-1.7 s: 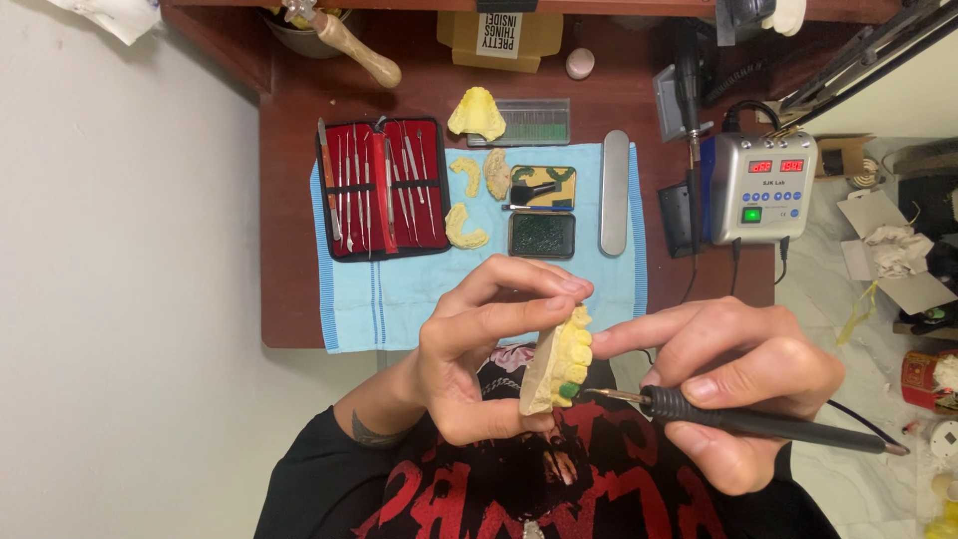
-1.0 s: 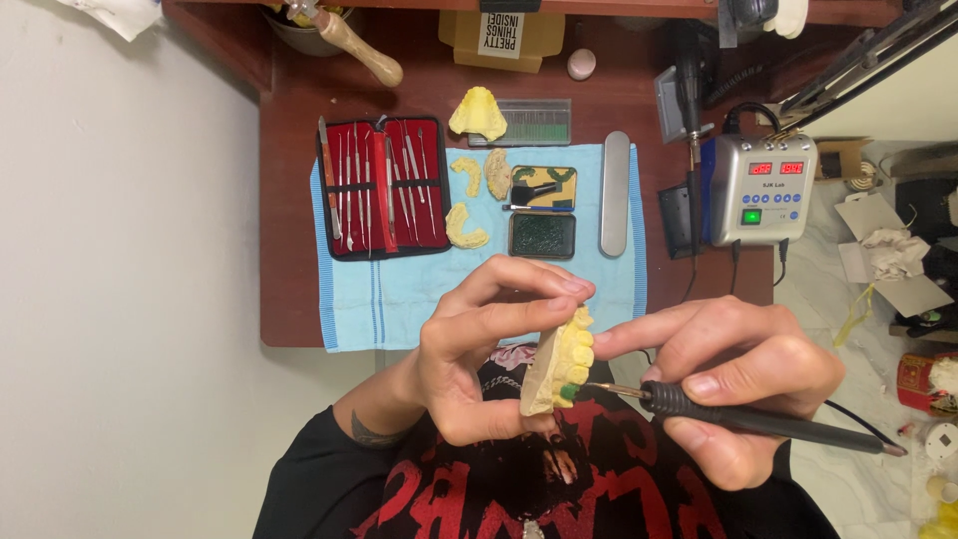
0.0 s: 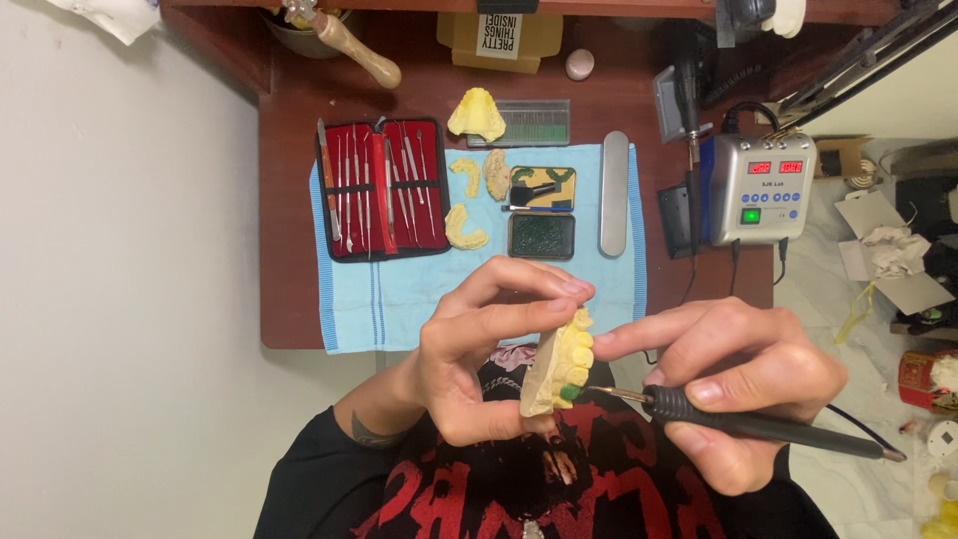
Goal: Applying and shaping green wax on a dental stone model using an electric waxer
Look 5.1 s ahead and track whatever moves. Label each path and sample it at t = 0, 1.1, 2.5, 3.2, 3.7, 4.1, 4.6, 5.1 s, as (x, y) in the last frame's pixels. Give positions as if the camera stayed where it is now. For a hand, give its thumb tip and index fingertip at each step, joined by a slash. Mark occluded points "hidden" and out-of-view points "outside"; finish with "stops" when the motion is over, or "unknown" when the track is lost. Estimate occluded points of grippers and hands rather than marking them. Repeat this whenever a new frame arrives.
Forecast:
yellow dental stone model with green wax tooth: (557, 365) (558, 365) (555, 367) (504, 315) (480, 241) (483, 237) (490, 240) (499, 272)
black electric waxer pen: (748, 425) (748, 423) (749, 420) (676, 271) (598, 256) stops
left hand: (552, 413)/(566, 311) (552, 413)/(565, 311) (552, 414)/(562, 314) (451, 343)/(543, 265) (420, 254)/(459, 194) (425, 246)/(449, 190) (439, 272)/(463, 194) (445, 335)/(460, 239)
right hand: (683, 417)/(703, 399) (681, 420)/(703, 399) (684, 407)/(705, 396) (627, 244)/(646, 239) (567, 242)/(573, 233) stops

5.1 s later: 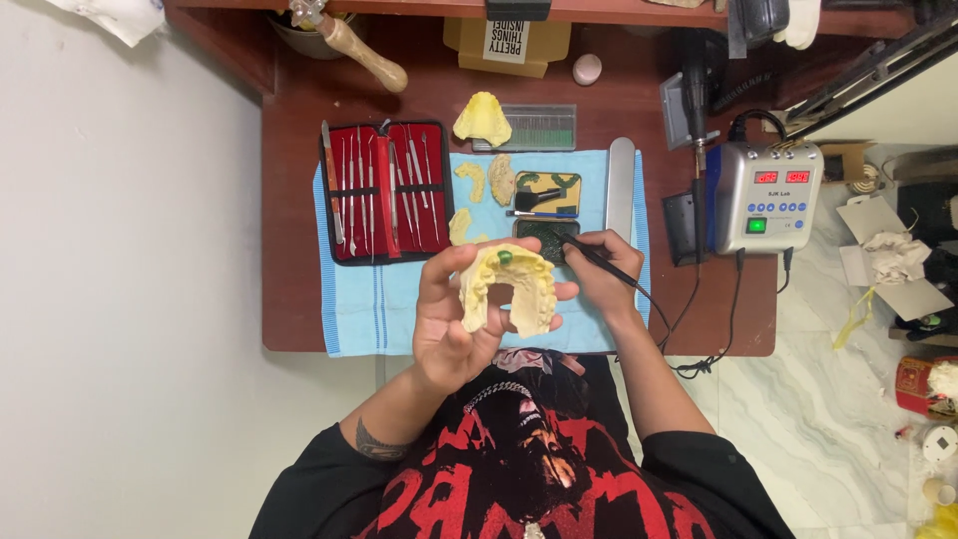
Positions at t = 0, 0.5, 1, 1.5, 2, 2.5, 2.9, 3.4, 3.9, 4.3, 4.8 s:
yellow dental stone model with green wax tooth: (509, 279) (505, 306) (493, 319) (485, 307) (486, 314) stops
left hand: (454, 342)/(470, 244) (498, 325)/(461, 264) (488, 322)/(450, 269) (481, 312)/(436, 247) (484, 318)/(438, 258) (488, 318)/(444, 257) stops

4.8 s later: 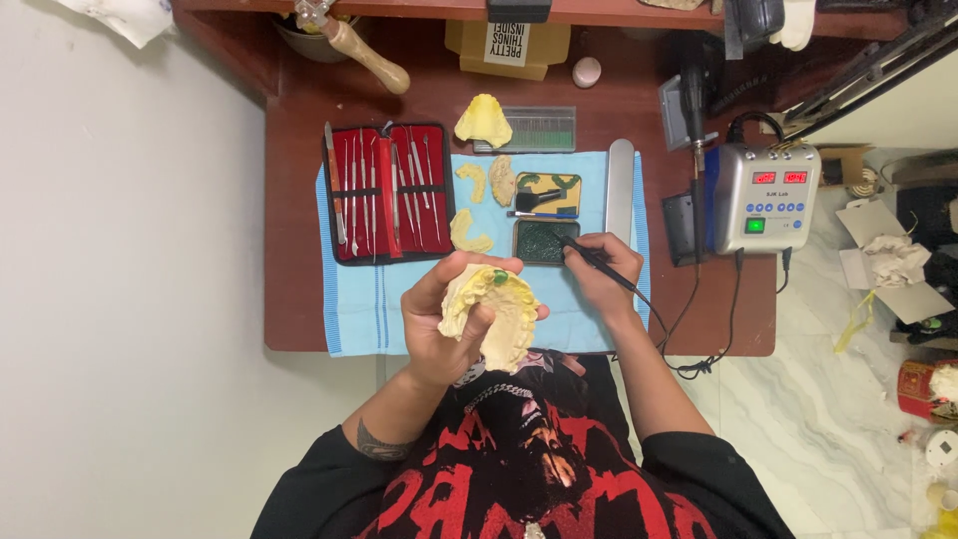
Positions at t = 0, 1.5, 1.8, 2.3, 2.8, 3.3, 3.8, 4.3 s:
yellow dental stone model with green wax tooth: (493, 311) (495, 310) (502, 305) (545, 359) (545, 381) (542, 396) stops
black electric waxer pen: (600, 264) (601, 265) (666, 289) (756, 406) (774, 417) stops
left hand: (491, 314)/(448, 251) (492, 313)/(449, 249) (502, 310)/(467, 241) (541, 367)/(515, 311) (551, 406)/(514, 330) (546, 403)/(512, 361) (541, 397)/(511, 358) (539, 391)/(509, 361)
right hand: (568, 247)/(578, 242) (570, 248)/(577, 244) (610, 260)/(633, 255) (682, 396)/(722, 365) (692, 411)/(732, 374) (690, 408)/(725, 372) stops

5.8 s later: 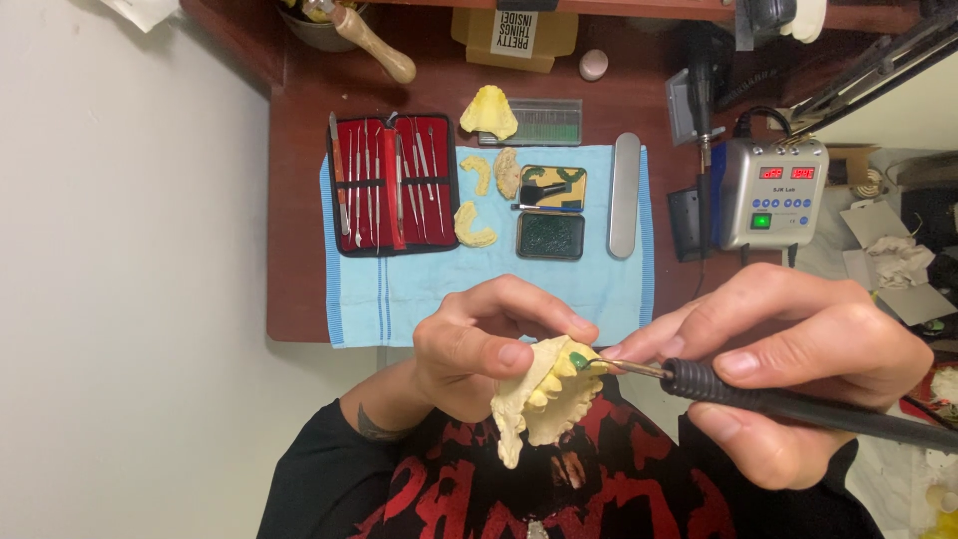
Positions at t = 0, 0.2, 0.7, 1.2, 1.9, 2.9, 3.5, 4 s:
left hand: (544, 392)/(524, 358) (545, 401)/(524, 359) (544, 403)/(522, 361) (547, 395)/(528, 366) (536, 400)/(529, 387) stops

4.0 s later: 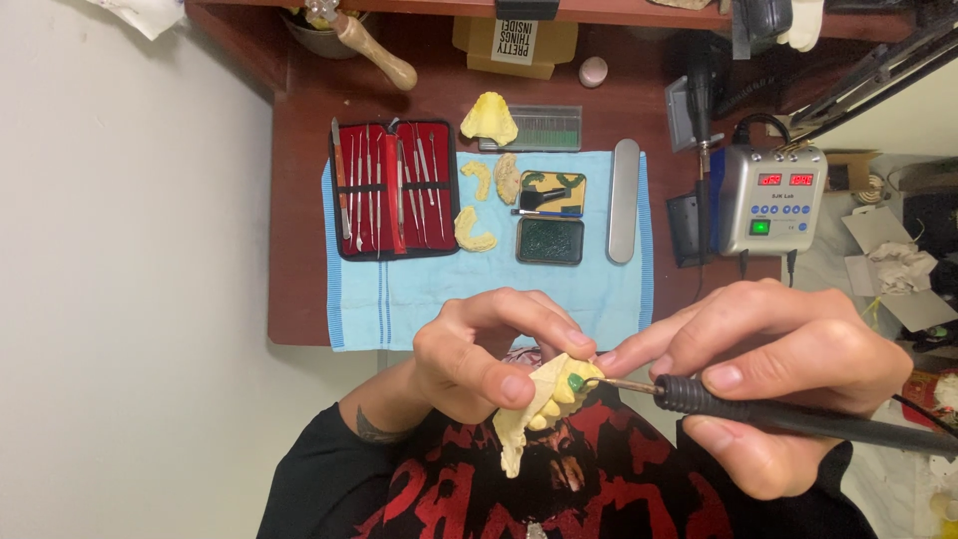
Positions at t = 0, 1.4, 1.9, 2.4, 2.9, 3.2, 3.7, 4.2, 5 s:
yellow dental stone model with green wax tooth: (543, 403) (543, 401) (541, 402) (547, 395) (522, 333) (494, 279) (465, 270) (477, 259) (531, 274)
black electric waxer pen: (775, 415) (776, 413) (774, 412) (787, 407) (707, 280) (616, 265) (604, 265) (604, 261) (610, 266)
left hand: (529, 396)/(525, 394) (529, 395)/(525, 397) (527, 395)/(523, 395) (530, 371)/(530, 419) (501, 343)/(494, 355) (491, 289)/(452, 246) (470, 275)/(440, 225) (472, 260)/(451, 221) (533, 274)/(503, 221)
right hand: (700, 418)/(725, 380) (701, 409)/(721, 377) (693, 411)/(716, 380) (715, 404)/(739, 373) (646, 261)/(670, 253) (581, 248)/(593, 238) (572, 247)/(583, 238) stops

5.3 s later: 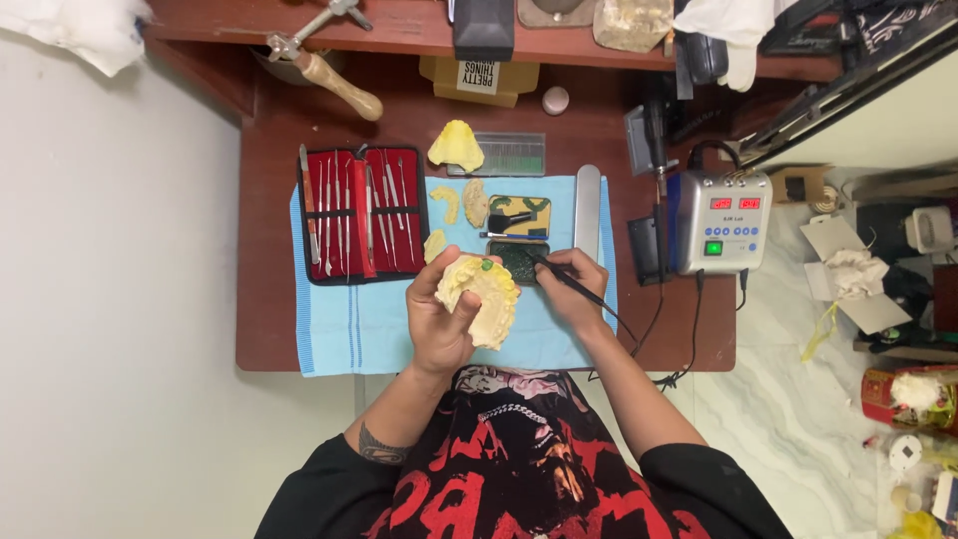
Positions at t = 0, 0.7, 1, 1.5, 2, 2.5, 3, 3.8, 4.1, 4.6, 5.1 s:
yellow dental stone model with green wax tooth: (479, 298) (467, 281) stops
left hand: (481, 299)/(454, 245) (464, 280)/(444, 241) (461, 275)/(442, 237) (463, 272)/(446, 235) (463, 270)/(447, 233) (462, 272)/(446, 236) stops

